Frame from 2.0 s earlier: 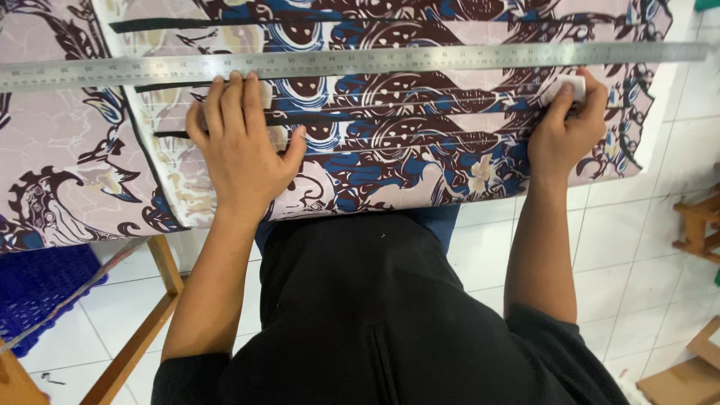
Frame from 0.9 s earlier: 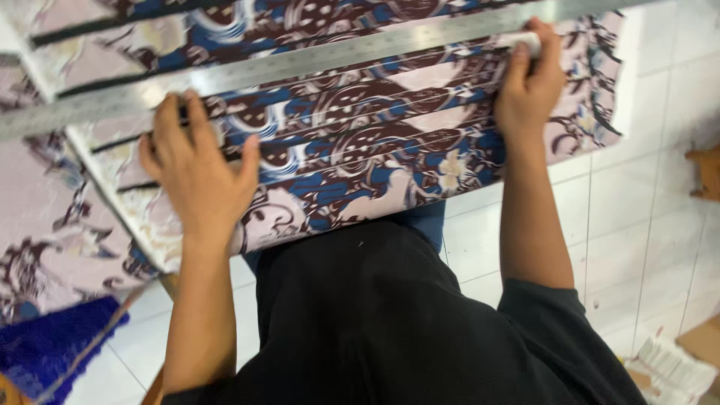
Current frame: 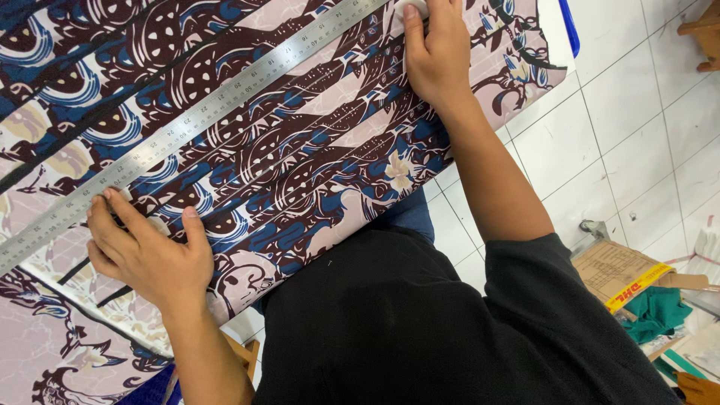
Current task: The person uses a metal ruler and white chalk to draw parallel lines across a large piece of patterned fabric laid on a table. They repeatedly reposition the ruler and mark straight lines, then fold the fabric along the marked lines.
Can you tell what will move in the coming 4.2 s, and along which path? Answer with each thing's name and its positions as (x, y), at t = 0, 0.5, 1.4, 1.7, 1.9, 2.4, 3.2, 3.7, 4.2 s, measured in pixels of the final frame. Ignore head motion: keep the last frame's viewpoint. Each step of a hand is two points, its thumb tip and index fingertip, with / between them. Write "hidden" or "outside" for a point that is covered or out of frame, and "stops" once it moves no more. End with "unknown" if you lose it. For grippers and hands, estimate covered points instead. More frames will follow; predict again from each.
long metal ruler: (231, 97) (204, 98) (173, 108) (172, 110) (171, 109) (167, 110) (165, 109) (163, 103) (148, 100)
white tailor's chalk: (412, 8) (401, 7) (381, 14) (382, 14) (381, 12) (381, 8) (380, 2) outside outside
left hand: (189, 207)/(112, 196) (173, 203)/(87, 189) (152, 210)/(58, 194) (155, 212)/(59, 196) (154, 212)/(58, 197) (154, 212)/(57, 199) (149, 210)/(49, 199) (140, 222)/(34, 210) (127, 241)/(24, 227)
right hand: (410, 8)/outside (402, 7)/outside (380, 15)/outside (382, 14)/outside (385, 17)/outside (384, 11)/outside (383, 5)/outside (396, 5)/outside outside

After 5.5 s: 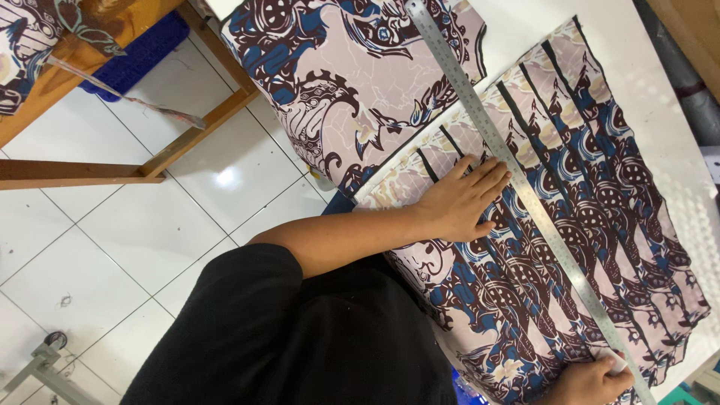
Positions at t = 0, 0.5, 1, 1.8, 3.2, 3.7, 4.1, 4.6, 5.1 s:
long metal ruler: (536, 210) (546, 259) (537, 244) (558, 268) (547, 275) (548, 272) (551, 267) (557, 253) (533, 207)
white tailor's chalk: (612, 361) (592, 375) (598, 384) (590, 359) hidden hidden hidden (591, 289) (539, 193)
left hand: (489, 224)/(502, 171) (486, 232)/(502, 181) (496, 240)/(514, 191) (493, 245)/(515, 211) (495, 247)/(514, 221) (497, 249)/(516, 220) (501, 254)/(521, 214) (504, 244)/(516, 194) (495, 237)/(511, 186)
right hand: (610, 364)/(616, 360) (590, 376)/(598, 372) (599, 384)/(608, 380) (591, 363)/(595, 361) unknown

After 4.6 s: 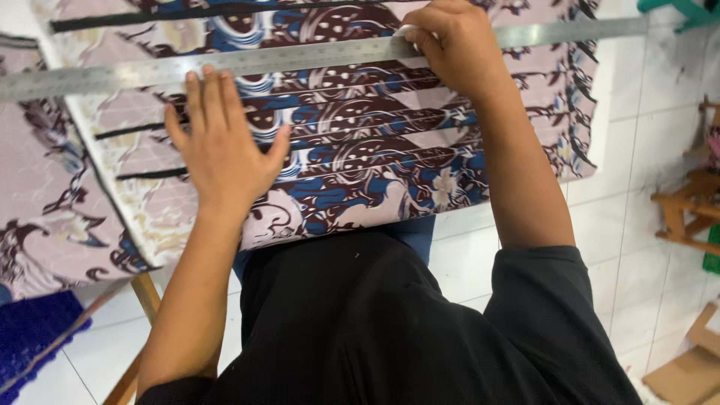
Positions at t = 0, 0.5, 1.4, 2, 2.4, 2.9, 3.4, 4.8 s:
long metal ruler: (332, 54) (246, 62) (283, 60) (293, 54) (296, 59) (314, 51) (316, 25) (328, 23)
white tailor's chalk: (405, 32) (225, 46) (393, 66) (484, 77) (482, 85) (478, 68) (487, 50) (501, 48)
left hand: (284, 123)/(221, 74) (270, 129)/(208, 75) (260, 129)/(204, 77) (261, 122)/(212, 75) (266, 127)/(217, 75) (267, 120)/(215, 69) (270, 89)/(220, 35) (283, 91)/(235, 37)
right hand: (413, 33)/(411, 26) (236, 48)/(222, 38) unknown

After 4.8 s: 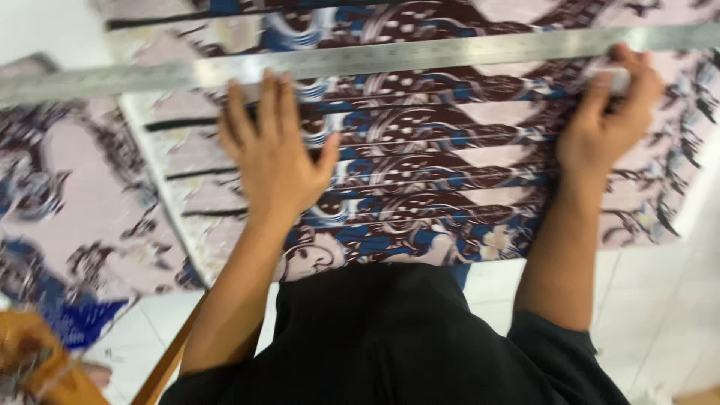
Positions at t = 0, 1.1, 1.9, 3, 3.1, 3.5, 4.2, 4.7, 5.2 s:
long metal ruler: (382, 57) (420, 69) (417, 64) (399, 50) (398, 52) (400, 52) (390, 56) (316, 68) (341, 76)
white tailor's chalk: (611, 81) (604, 88) (597, 63) hidden hidden hidden (550, 32) (320, 47) (123, 44)
left hand: (329, 136)/(278, 81) (333, 137)/(283, 90) (339, 134)/(289, 82) (337, 133)/(307, 78) (336, 135)/(306, 79) (340, 136)/(309, 79) (334, 133)/(305, 76) (310, 137)/(271, 80) (294, 139)/(259, 87)
right hand: (601, 70)/(608, 58) (596, 82)/(607, 75) (591, 64)/(613, 41) unknown

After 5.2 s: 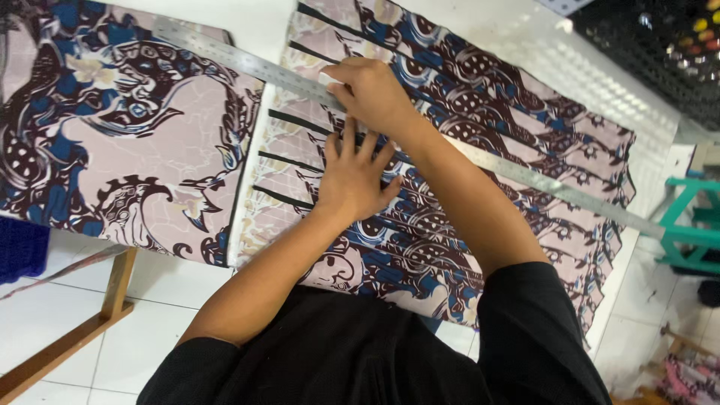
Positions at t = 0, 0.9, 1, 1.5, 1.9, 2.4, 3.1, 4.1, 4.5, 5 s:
long metal ruler: (456, 150) (450, 146) (448, 147) (461, 153) (461, 151) (466, 154) (465, 153) (480, 167) (482, 168) (479, 163)
white tailor's chalk: (328, 79) (557, 200) (570, 216) (564, 224) (566, 217) (538, 191) (526, 188) (529, 185) stops
left hand: (399, 179)/(389, 139) (409, 184)/(401, 134) (408, 183)/(399, 136) (410, 182)/(406, 143) (407, 180)/(405, 141) (409, 184)/(402, 143) (409, 181)/(396, 144) stops
right hand: (335, 87)/(324, 72) (555, 197)/(561, 195) (567, 212)/(568, 213) (563, 220)/(566, 218) (564, 213)/(563, 214) (538, 193)/(542, 188) (528, 192)/(532, 186) stops

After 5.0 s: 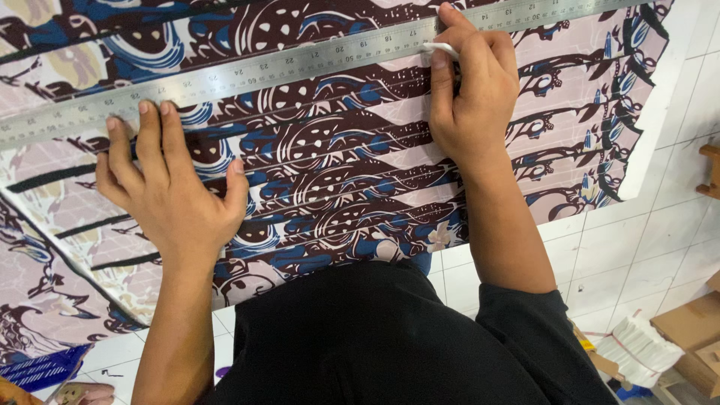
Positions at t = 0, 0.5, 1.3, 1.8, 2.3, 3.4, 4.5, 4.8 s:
long metal ruler: (321, 58) (307, 54) (309, 51) (314, 45) (334, 30) (337, 46) (292, 25) (268, 26)
white tailor's chalk: (442, 49) (347, 53) (388, 21) outside hidden (502, 78) (529, 33) (530, 29)
left hand: (229, 163)/(167, 115) (228, 157)/(165, 110) (228, 159)/(165, 113) (224, 162)/(168, 117) (223, 151)/(167, 109) (228, 144)/(166, 97) (229, 126)/(148, 68) (225, 130)/(136, 71)
right hand: (439, 52)/(439, 39) (357, 59)/(352, 51) (402, 20)/(402, 20) outside unknown

